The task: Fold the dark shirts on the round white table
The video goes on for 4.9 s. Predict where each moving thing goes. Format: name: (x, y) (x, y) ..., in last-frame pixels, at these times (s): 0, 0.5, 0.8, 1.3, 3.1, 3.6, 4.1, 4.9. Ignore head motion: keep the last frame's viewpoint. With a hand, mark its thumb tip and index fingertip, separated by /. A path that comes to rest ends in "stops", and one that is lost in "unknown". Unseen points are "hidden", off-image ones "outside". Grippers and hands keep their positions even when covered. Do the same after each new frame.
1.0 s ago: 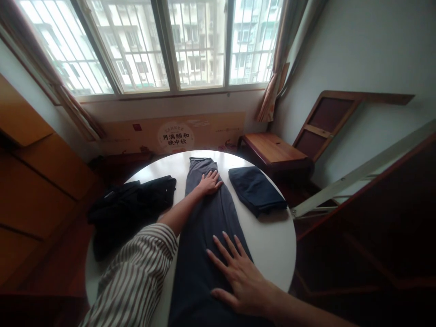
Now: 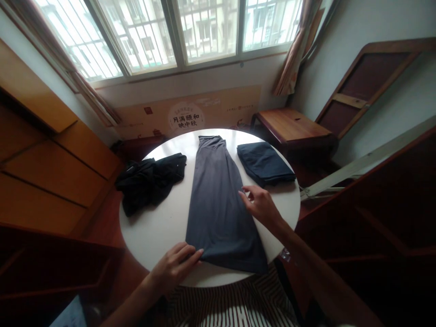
gray garment with white trim: (219, 204) (218, 203) (217, 204) (215, 202) (216, 176) (217, 181) (216, 180) (213, 172)
left hand: (197, 261)/(205, 253) (187, 267)/(197, 258) (193, 269)/(202, 263) (184, 266)/(195, 260) (194, 151)/(193, 150) (209, 160)/(209, 154) (205, 162)/(202, 155) (199, 195)/(209, 193)
right hand: (240, 193)/(241, 189) (237, 178)/(233, 176) (234, 191)/(237, 180) (247, 262)/(233, 231) unknown

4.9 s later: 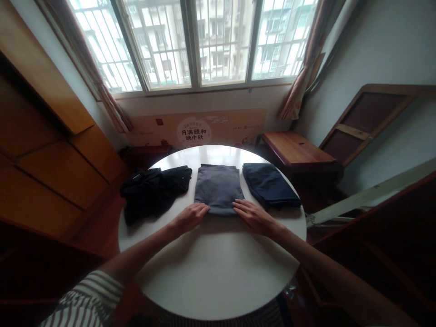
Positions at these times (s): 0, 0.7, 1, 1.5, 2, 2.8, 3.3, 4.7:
gray garment with white trim: (218, 189) (222, 221) (225, 229) (224, 224) (224, 231) (231, 251) (229, 252) (219, 206)
right hand: (239, 218)/(230, 211) (235, 152)/(233, 154) (216, 203)/(212, 194) (223, 181)/(223, 177) (250, 208)/(240, 203) (231, 233)/(224, 214) (246, 227)/(241, 217) (229, 193)/(230, 192)

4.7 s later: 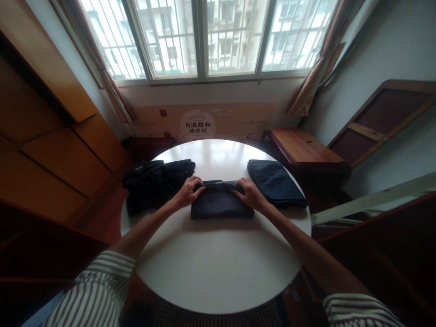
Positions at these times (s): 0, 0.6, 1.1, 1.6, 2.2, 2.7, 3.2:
gray garment with white trim: (221, 202) (219, 201) (227, 203) (239, 196) (279, 182) (275, 182) (273, 181)
left hand: (204, 188)/(203, 188) (216, 192)/(214, 180) (221, 202)/(213, 195) (231, 196)/(215, 174) (275, 185)/(251, 169) (255, 168)/(248, 157) (257, 202)/(257, 190)
right hand: (233, 189)/(233, 188) (228, 219)/(222, 198) (243, 190)/(244, 185) (247, 177)/(249, 169) (281, 164)/(279, 153) (259, 169)/(256, 161) (256, 166)/(253, 161)

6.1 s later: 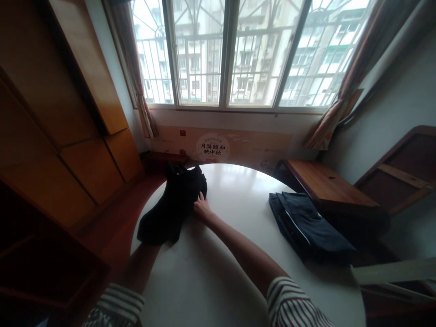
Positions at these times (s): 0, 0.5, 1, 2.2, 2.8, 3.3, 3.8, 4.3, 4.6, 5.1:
black polo shirt with striped sleeve: (185, 195) (205, 209) (231, 227) (266, 283) (249, 244) (235, 219) (239, 219) (225, 266) (227, 263) (223, 260)
crumpled black garment: (163, 211) (171, 206) (181, 201) (190, 204) stops

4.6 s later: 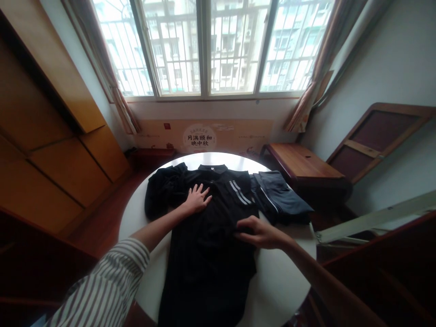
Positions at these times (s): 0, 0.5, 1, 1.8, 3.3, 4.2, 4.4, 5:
black polo shirt with striped sleeve: (211, 238) (210, 237) (207, 221) (211, 215) (215, 234) stops
left hand: (212, 197)/(209, 187) (211, 187)/(207, 180) (207, 178)/(206, 173) (178, 271)/(189, 267) unknown
right hand: (235, 236)/(241, 241) (214, 202)/(216, 193) (212, 202)/(212, 193) (267, 258)/(252, 247) outside/(164, 284) unknown

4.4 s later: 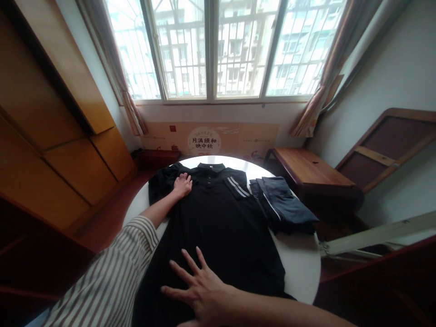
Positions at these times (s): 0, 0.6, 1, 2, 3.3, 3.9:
right hand: outside/(161, 290) (217, 193)/(221, 191) (243, 171)/(245, 172) (236, 172)/(240, 173) (223, 201)/(221, 199) (292, 325)/(271, 308)

